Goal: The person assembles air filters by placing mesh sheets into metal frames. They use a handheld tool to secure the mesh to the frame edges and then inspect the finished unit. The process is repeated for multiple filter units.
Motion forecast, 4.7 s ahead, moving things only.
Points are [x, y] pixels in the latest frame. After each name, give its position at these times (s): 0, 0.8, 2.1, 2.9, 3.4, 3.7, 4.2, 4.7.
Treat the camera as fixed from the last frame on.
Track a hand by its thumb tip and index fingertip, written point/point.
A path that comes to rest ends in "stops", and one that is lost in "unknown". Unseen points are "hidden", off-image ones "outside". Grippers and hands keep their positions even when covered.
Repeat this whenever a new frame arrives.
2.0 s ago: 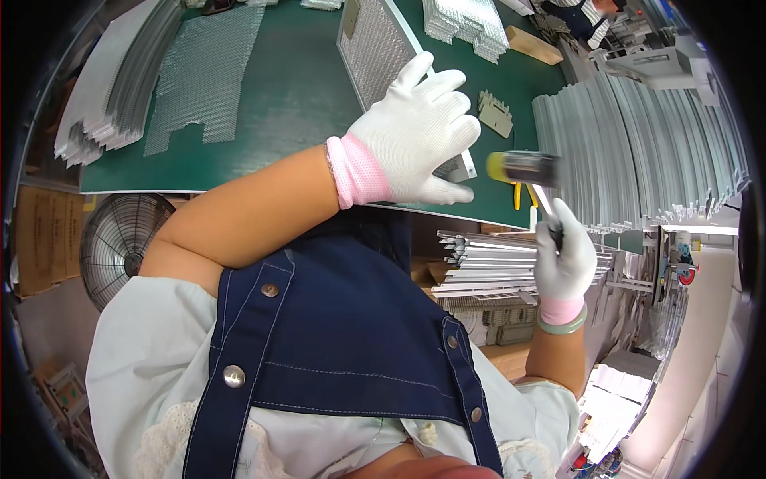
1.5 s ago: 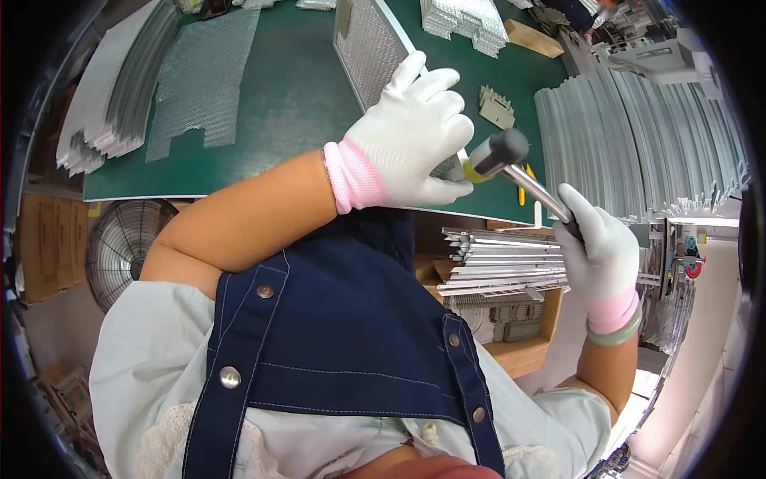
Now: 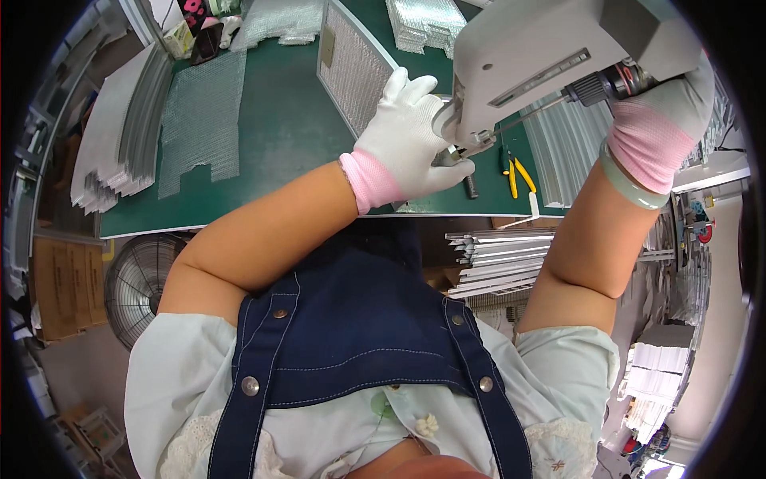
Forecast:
metal-framed mesh air filter: [363, 81] [361, 80] [366, 80] [338, 147] [399, 219] [443, 230] [449, 228] [446, 223]
orange electric screwdriver with grey screw feeder: [586, 60] [584, 71] [567, 45] [597, 100] [629, 136] [661, 80] [628, 105] [601, 105]
left hand: [467, 168]/[461, 136] [469, 173]/[453, 140] [459, 172]/[451, 142] [316, 69]/[305, 60] [360, 187]/[361, 166] [411, 201]/[402, 187] [420, 203]/[414, 189] [418, 196]/[426, 170]

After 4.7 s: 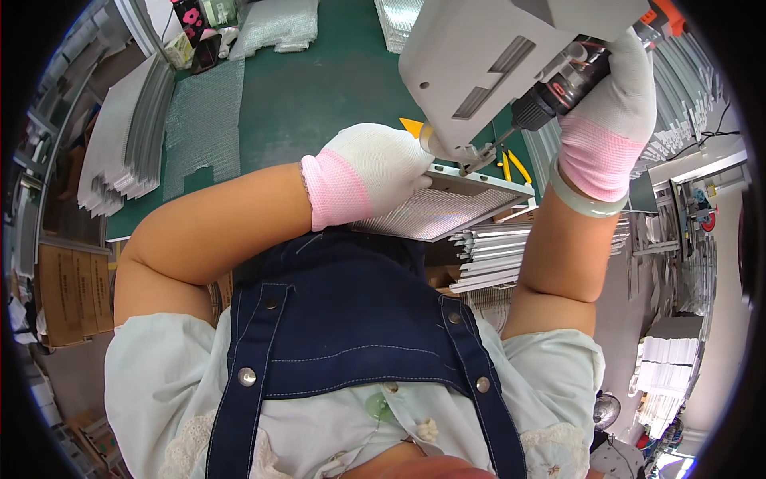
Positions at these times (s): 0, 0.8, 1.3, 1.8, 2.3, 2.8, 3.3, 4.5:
metal-framed mesh air filter: [438, 207] [434, 204] [442, 208] [365, 87] [513, 80] hidden hidden hidden
orange electric screwdriver with grey screw feeder: [557, 60] [596, 38] [613, 24] [598, 8] hidden hidden hidden [503, 24]
left hand: [409, 182]/[415, 157] [425, 174]/[407, 169] [409, 189]/[397, 176] [225, 111]/[224, 95] [428, 288]/[478, 242] [374, 191]/[391, 163] [307, 155]/[315, 128] [484, 58]/outside
right hand: [631, 31]/outside [576, 32]/[583, 17] outside outside [567, 223]/[561, 211] unknown

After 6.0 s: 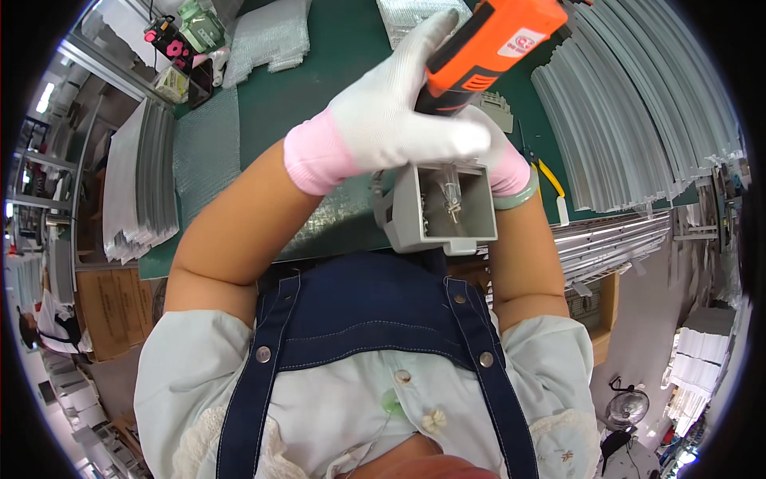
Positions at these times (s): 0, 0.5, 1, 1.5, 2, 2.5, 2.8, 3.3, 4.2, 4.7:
orange electric screwdriver with grey screw feeder: [452, 126] [406, 116] [420, 131] [417, 137] [410, 131] [407, 131] [410, 132] [411, 131] [416, 132] [397, 121]
left hand: [473, 148]/[469, 50] [418, 99]/[402, 59] [424, 121]/[412, 80] [422, 124]/[412, 84] [415, 117]/[402, 75] [416, 117]/[404, 75] [418, 118]/[405, 76] [419, 120]/[410, 78] unknown
right hand: [418, 148]/[400, 115] [470, 186]/[471, 153] [457, 191]/[457, 179] [452, 196]/[454, 188] [458, 191]/[455, 186] [470, 211]/[462, 187] [453, 189]/[453, 176] [464, 202]/[459, 185] [465, 202]/[456, 188] [466, 202]/[462, 175]

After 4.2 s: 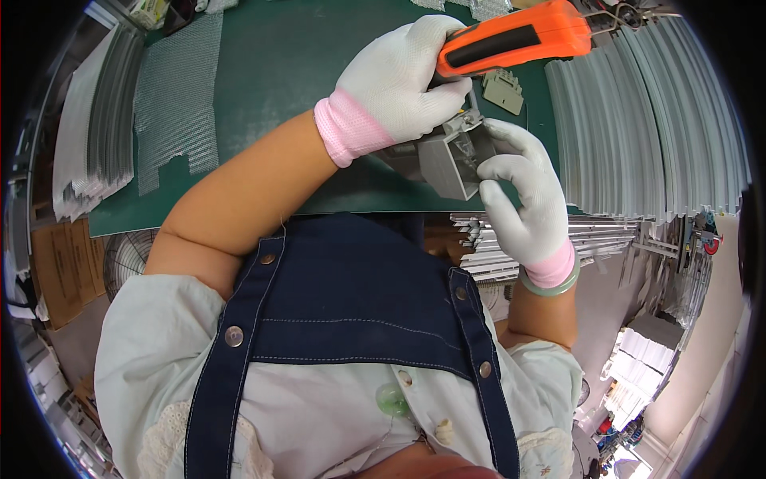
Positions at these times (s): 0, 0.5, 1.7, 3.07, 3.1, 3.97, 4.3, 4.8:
orange electric screwdriver with grey screw feeder: [457, 96] [453, 81] [458, 124] [461, 111] [460, 109] [450, 86] [444, 85] [460, 85]
right hand: [488, 185]/[485, 168] [493, 186]/[497, 156] [447, 255]/[448, 235] [463, 226]/[456, 218] [463, 226]/[455, 219] [463, 198]/[456, 190] [459, 201]/[454, 194] [468, 199]/[463, 190]

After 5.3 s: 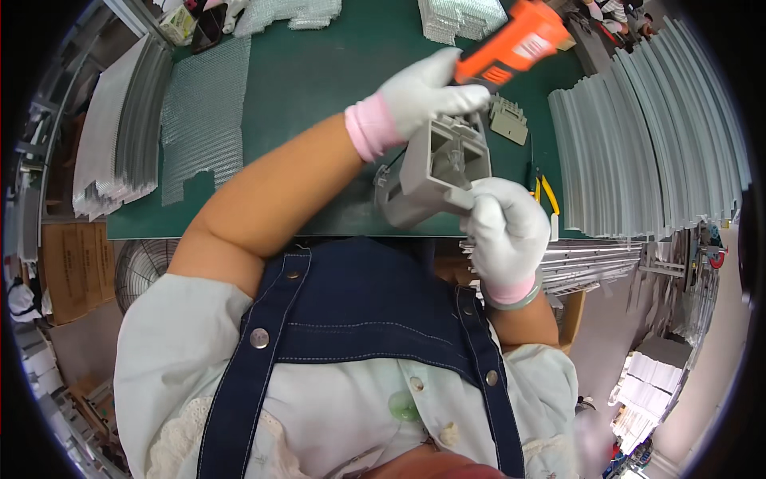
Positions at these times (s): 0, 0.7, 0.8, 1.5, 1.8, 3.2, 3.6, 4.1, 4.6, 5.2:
orange electric screwdriver with grey screw feeder: [461, 110] [465, 116] [462, 120] [465, 132] [467, 131] hidden hidden hidden hidden hidden
coarse see-through notched mesh sheet: [203, 114] [203, 114] [203, 114] [203, 114] [203, 114] [203, 114] [203, 114] [203, 114] [215, 122] [225, 139]
left hand: [492, 112]/[497, 88] [487, 104]/[490, 85] [487, 108]/[491, 90] [490, 115]/[491, 95] [491, 127]/[490, 101] [150, 166]/[142, 147] [182, 182]/[168, 169] [189, 185]/[173, 180] [203, 190]/[182, 180] [208, 200]/[188, 186]

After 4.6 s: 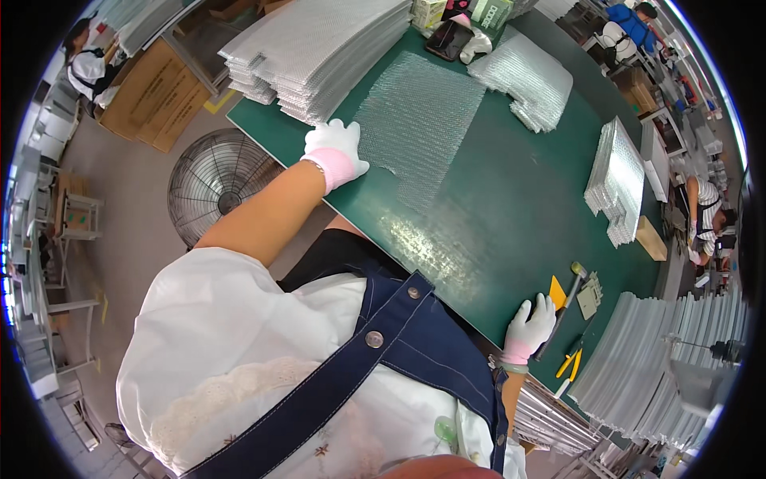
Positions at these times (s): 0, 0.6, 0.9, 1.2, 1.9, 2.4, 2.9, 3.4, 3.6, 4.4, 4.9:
fine silver notched mesh sheet: [311, 30] [311, 30] [311, 30] [316, 32] [532, 154] [508, 218] [516, 225] stops
coarse see-through notched mesh sheet: [415, 122] [415, 144] [395, 125] [395, 125] [395, 125] [408, 135] [449, 103] [494, 185] [527, 218] [496, 233] [494, 235]
left hand: [363, 164]/[350, 137] [367, 180]/[354, 149] [329, 71]/[313, 63] [254, 42]/[232, 36] [418, 190]/[413, 150] [382, 119]/[363, 101] [431, 19]/[426, 14] [448, 130]/[457, 114] [464, 145]/[475, 155] [498, 193]/[478, 182] [493, 190]/[474, 179]
right hand: [527, 303]/[541, 296] [511, 168]/[527, 161] [509, 150]/[521, 135] [397, 182]/[422, 146] [545, 237]/[578, 215] [476, 273]/[511, 250] [491, 272]/[516, 253] [524, 232]/[521, 219] [541, 272]/[550, 261] [513, 272]/[537, 273] [509, 268]/[537, 271]

